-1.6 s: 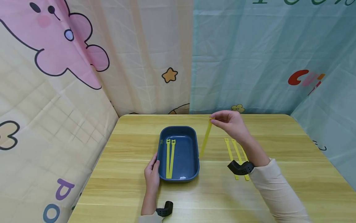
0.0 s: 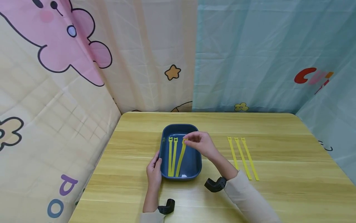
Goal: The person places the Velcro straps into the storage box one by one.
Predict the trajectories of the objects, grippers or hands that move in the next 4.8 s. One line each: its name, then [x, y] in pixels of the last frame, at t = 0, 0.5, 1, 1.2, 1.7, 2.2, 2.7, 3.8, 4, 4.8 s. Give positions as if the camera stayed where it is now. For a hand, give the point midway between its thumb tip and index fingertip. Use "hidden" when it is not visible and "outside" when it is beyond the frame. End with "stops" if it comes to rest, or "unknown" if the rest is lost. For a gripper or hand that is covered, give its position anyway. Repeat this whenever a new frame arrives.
right hand: [183, 141] [181, 137] [181, 136] [180, 136] [178, 136] [177, 136] [178, 138] [180, 132] [179, 130] [200, 127]

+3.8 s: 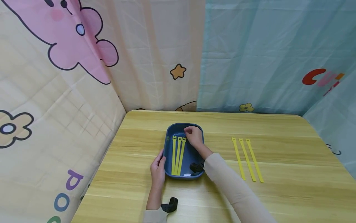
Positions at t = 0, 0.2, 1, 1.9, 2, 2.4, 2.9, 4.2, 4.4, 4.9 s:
right hand: [184, 131] [183, 129] [204, 127] [223, 127] [225, 127] [232, 129] [236, 136] [233, 139] stops

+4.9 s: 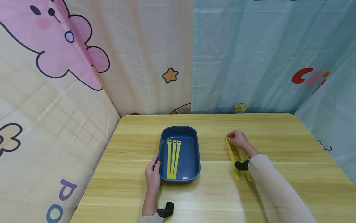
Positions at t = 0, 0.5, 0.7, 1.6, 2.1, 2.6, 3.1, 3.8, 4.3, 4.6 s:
yellow Velcro strap: [233, 159] [231, 158] [232, 158] [231, 157] [231, 155] [228, 146] [221, 139] [195, 145] [193, 150] [188, 156]
right hand: [227, 140] [227, 137] [228, 136] [228, 133] [229, 131] [230, 125] [229, 119] [212, 123] [202, 130] [194, 136]

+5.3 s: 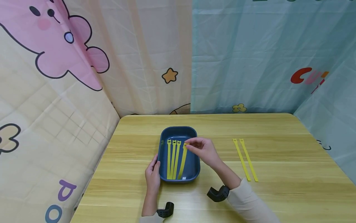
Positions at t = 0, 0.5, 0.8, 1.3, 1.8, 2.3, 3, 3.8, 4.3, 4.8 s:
right hand: [185, 146] [184, 142] [184, 138] [183, 138] [183, 139] [181, 138] [181, 137] [181, 139] [182, 139] [185, 140]

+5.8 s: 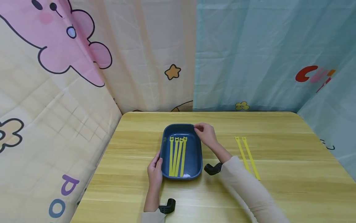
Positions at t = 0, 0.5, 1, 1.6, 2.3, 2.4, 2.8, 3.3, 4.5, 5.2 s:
yellow Velcro strap: [244, 157] [244, 157] [244, 157] [244, 157] [244, 157] [244, 157] [245, 157] [245, 156] [245, 149] [242, 147]
right hand: [193, 128] [210, 130] [219, 131] [232, 134] [238, 136] [237, 137] [236, 137] [236, 137] [237, 129] [234, 126]

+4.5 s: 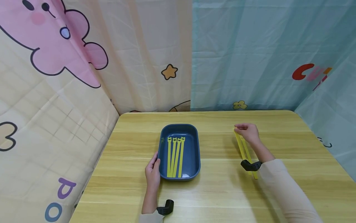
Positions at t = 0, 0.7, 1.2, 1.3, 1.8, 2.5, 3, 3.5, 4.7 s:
yellow Velcro strap: [241, 149] [238, 148] [233, 145] [232, 144] [227, 139] [216, 137] [203, 142] [194, 146] [187, 156]
right hand: [235, 128] [232, 125] [229, 123] [229, 122] [225, 119] [217, 115] [205, 118] [197, 121] [189, 135]

